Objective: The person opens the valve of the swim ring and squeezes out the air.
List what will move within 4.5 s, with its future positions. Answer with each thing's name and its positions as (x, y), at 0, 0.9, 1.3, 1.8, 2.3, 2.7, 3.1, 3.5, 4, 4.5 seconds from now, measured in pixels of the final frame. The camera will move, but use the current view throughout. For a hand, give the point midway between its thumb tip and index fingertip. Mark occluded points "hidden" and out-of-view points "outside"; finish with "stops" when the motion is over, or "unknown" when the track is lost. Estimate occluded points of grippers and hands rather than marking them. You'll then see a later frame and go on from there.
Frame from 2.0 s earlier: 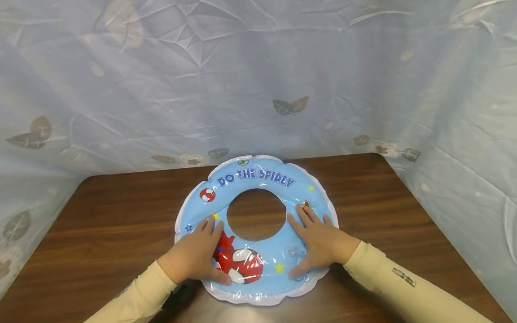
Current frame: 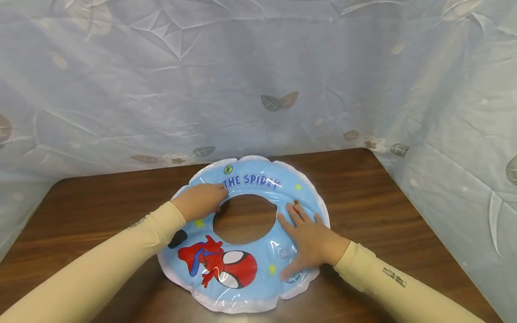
left hand: (223, 207) (214, 235) (213, 235) (214, 234) (213, 233) (214, 233) (212, 236) (200, 238) (213, 221) unknown

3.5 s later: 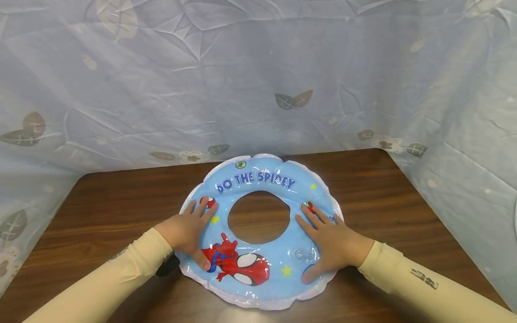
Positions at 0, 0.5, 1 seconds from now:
left hand: (215, 234) (228, 218) unknown

